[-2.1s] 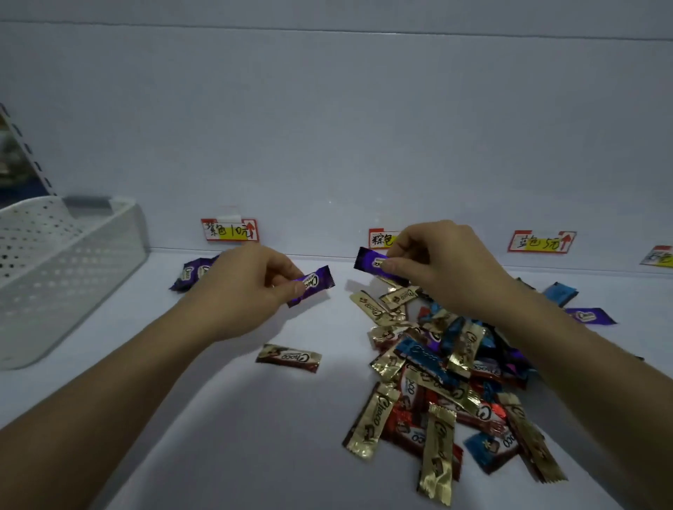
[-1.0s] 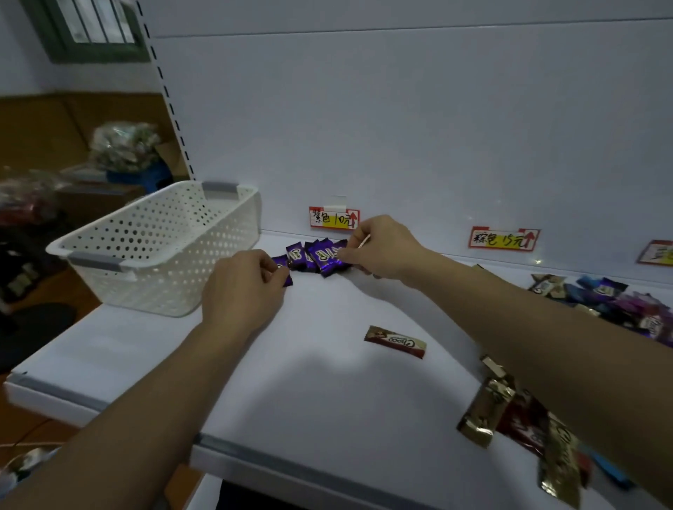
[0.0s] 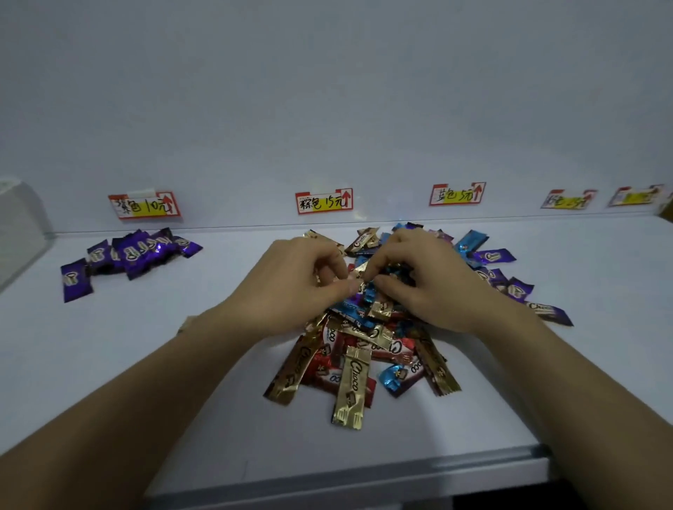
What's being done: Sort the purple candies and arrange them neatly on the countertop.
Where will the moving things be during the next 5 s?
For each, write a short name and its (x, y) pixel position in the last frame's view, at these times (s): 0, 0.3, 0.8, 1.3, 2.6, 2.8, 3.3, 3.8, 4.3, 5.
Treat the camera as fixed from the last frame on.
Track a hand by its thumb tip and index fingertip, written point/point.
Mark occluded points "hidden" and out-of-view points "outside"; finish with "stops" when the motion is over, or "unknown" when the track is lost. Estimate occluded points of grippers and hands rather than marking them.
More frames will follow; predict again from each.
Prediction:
purple candy: hidden (350, 298) (354, 286) (348, 262) (63, 288) (71, 294) (80, 295) (90, 296) stops
purple candy: hidden hidden hidden (478, 266) (133, 243) (119, 254) (131, 277) stops
left hand: (361, 283)/(349, 281) (340, 292)/(344, 296) (361, 288)/(349, 286) (350, 265)/(343, 262) (70, 289)/(66, 286) (78, 296)/(70, 298) (150, 280)/(143, 271) (357, 272)/(357, 234) (478, 293)/(464, 265) (415, 253)/(422, 245)
right hand: (372, 278)/(365, 279) (387, 280)/(365, 279) (390, 273)/(369, 275) (463, 264)/(482, 257) (164, 247)/(154, 240) (142, 258)/(142, 250) (218, 248)/(214, 237) (442, 252)/(429, 239) (501, 300)/(488, 296) (501, 293)/(496, 270)

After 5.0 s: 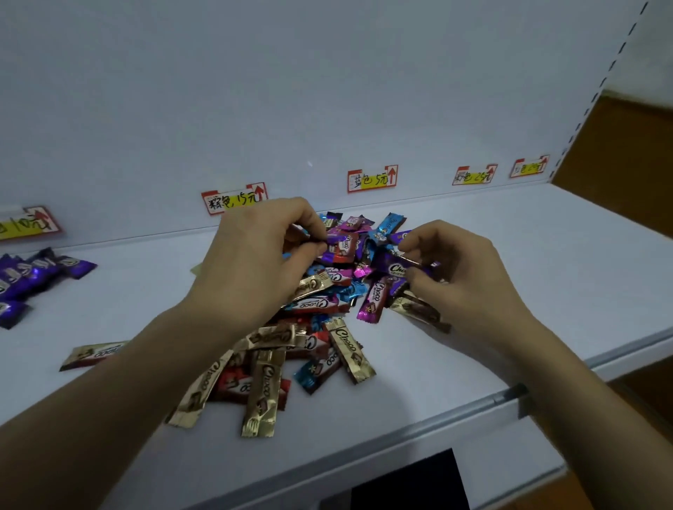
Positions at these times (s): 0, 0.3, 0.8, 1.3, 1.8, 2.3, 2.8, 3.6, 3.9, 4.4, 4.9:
purple candy: (326, 240) (187, 246) outside outside outside outside hidden hidden hidden hidden hidden
purple candy: (405, 258) (276, 242) (26, 272) outside outside outside hidden hidden hidden hidden hidden
purple candy: hidden hidden hidden hidden hidden hidden hidden (325, 249) (322, 242) (288, 254) (278, 262)
purple candy: hidden hidden hidden hidden hidden hidden hidden hidden hidden (419, 268) (379, 239)
left hand: (319, 244)/(324, 235) (199, 236)/(205, 215) outside outside (13, 302)/(12, 281) (258, 257)/(255, 222) (326, 248)/(337, 245) (335, 244)/(335, 233) (309, 224)/(311, 224) (275, 240)/(275, 239) (256, 256)/(255, 251)
right hand: (410, 272)/(401, 251) (309, 254)/(309, 227) (92, 259)/(97, 253) outside (94, 287)/(66, 230) (344, 242)/(327, 226) (395, 251)/(380, 241) (393, 287)/(387, 270) (401, 264)/(399, 260) (396, 284)/(397, 282) (381, 236)/(392, 235)

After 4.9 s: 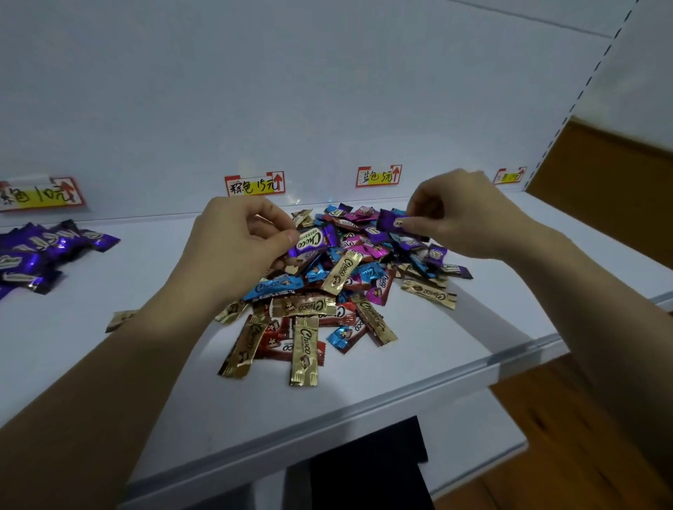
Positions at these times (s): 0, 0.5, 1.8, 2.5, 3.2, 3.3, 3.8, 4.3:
purple candy: (311, 240) (91, 246) outside stops
purple candy: (400, 224) (191, 236) (14, 253) stops
gold and brown candy: hidden hidden hidden hidden (280, 242) (280, 242) (284, 245) (297, 203)
gold and brown candy: hidden hidden hidden (307, 259) (298, 290) stops
blue candy: (273, 286) (273, 286) (273, 286) (273, 286) (266, 316) (262, 316) stops
left hand: (294, 233)/(294, 229) (61, 244)/(60, 229) (164, 259)/(169, 242) (265, 253)/(255, 219) (273, 275)/(272, 256) (272, 273)/(273, 255) (269, 251)/(275, 236) (247, 220)/(247, 220)
right hand: (399, 222)/(408, 223) (206, 231)/(206, 229) (239, 220)/(228, 218) (320, 221)/(316, 212) (305, 251)/(288, 238) (298, 250)/(286, 240) (295, 235)/(293, 234) (312, 198)/(310, 201)

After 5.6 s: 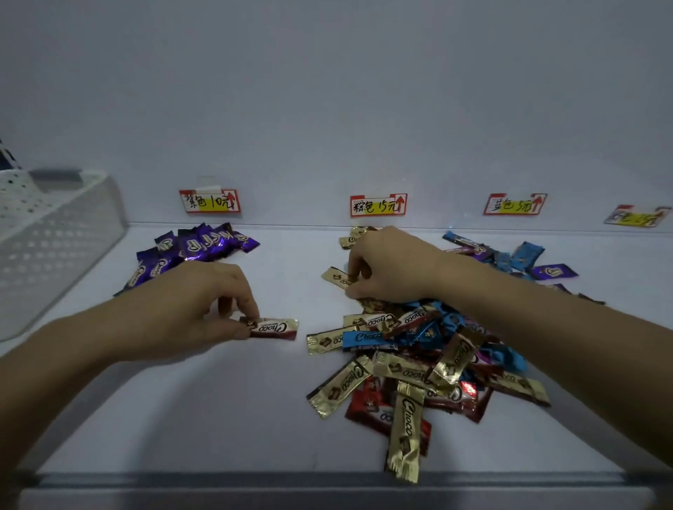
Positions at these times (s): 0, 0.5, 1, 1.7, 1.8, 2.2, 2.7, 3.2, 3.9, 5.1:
gold and brown candy: (269, 328) (316, 243) (365, 238) (367, 246) (367, 246) (367, 246) hidden hidden hidden hidden
gold and brown candy: (340, 279) (378, 225) (386, 235) (386, 235) (386, 235) hidden hidden hidden hidden hidden
gold and brown candy: (332, 339) (332, 339) (332, 339) (332, 335) (327, 330) (334, 271) (361, 241) (362, 249) stops
gold and brown candy: (411, 320) (411, 320) (411, 320) (408, 317) (408, 317) (390, 265) (389, 234) (389, 235) (389, 235) hidden
gold and brown candy: (370, 322) (370, 322) (370, 322) (370, 322) (370, 322) (370, 322) (370, 322) (370, 322) (345, 320) (358, 239)
gold and brown candy: hidden hidden hidden hidden hidden hidden hidden hidden (387, 315) (389, 237)
left hand: (253, 335)/(258, 324) (299, 243)/(302, 244) (354, 227)/(343, 230) (329, 341)/(334, 328) (325, 337)/(324, 325) (323, 270)/(328, 267) (351, 234)/(335, 237) (358, 288)/(364, 287) (335, 315)/(338, 312) (344, 256)/(342, 244)
right hand: (343, 288)/(349, 277) (386, 228)/(387, 226) (403, 218)/(416, 218) (401, 327)/(376, 308) (408, 327)/(381, 309) (401, 263)/(396, 261) (395, 231)/(400, 228) (414, 259)/(400, 259) (393, 303)/(392, 300) (397, 225)/(402, 225)

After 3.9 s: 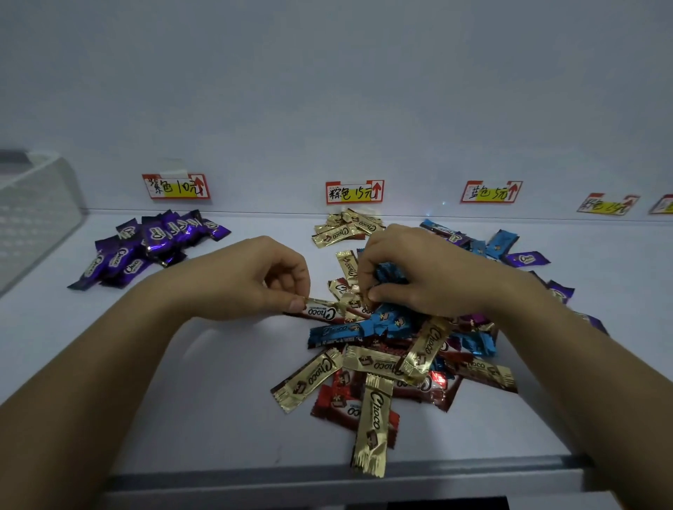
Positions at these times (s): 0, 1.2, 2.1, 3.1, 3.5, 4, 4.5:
gold and brown candy: (317, 309) (331, 226) hidden hidden hidden hidden hidden
gold and brown candy: (360, 304) (364, 224) hidden hidden hidden hidden hidden
gold and brown candy: (307, 380) (307, 380) (305, 344) (333, 226) (331, 229) hidden hidden
gold and brown candy: hidden hidden (349, 278) (365, 226) (361, 226) hidden hidden
gold and brown candy: hidden hidden (343, 295) (343, 295) (343, 295) (326, 300) (320, 300)
left hand: (306, 305)/(309, 302) (317, 244)/(315, 231) (288, 328)/(288, 352) (333, 210)/(317, 220) (335, 285)/(352, 274) (322, 303)/(327, 288) (308, 297)/(308, 290)
right hand: (366, 291)/(365, 289) (372, 212)/(377, 212) (349, 256)/(349, 257) (373, 207)/(384, 211) (370, 247)/(357, 251) (358, 260)/(332, 257) (353, 265)/(354, 257)

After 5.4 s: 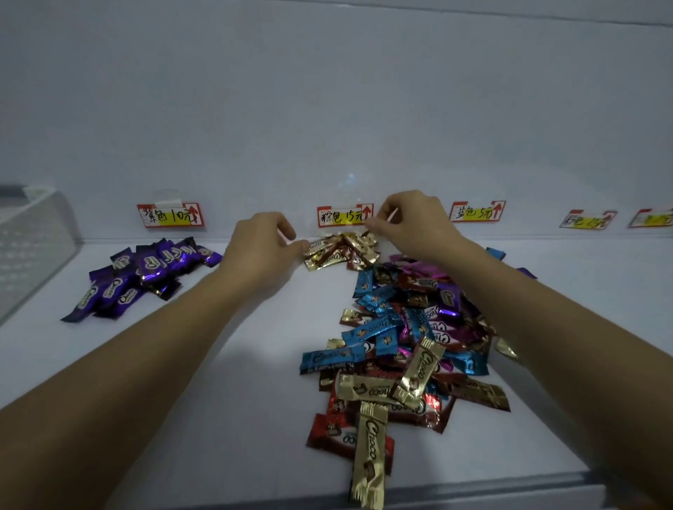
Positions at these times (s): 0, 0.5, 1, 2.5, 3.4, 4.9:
gold and brown candy: (370, 389) (384, 389) (379, 376) (321, 259) (321, 259) hidden
gold and brown candy: (417, 372) (416, 375) (416, 365) (356, 245) (356, 245) hidden
gold and brown candy: (370, 454) (370, 454) (370, 454) (370, 454) (379, 428) hidden
gold and brown candy: (476, 391) (476, 391) (476, 391) (476, 391) (486, 377) hidden
left hand: (311, 240)/(295, 238) (360, 398)/(370, 381) (362, 382)/(369, 370) (334, 359)/(299, 378) (372, 444)/(347, 437) (364, 308)/(364, 303)
right hand: (364, 218)/(379, 226) (416, 345)/(392, 345) (426, 358)/(416, 348) (385, 300)/(383, 290) (500, 371)/(481, 367) (478, 305)/(476, 306)

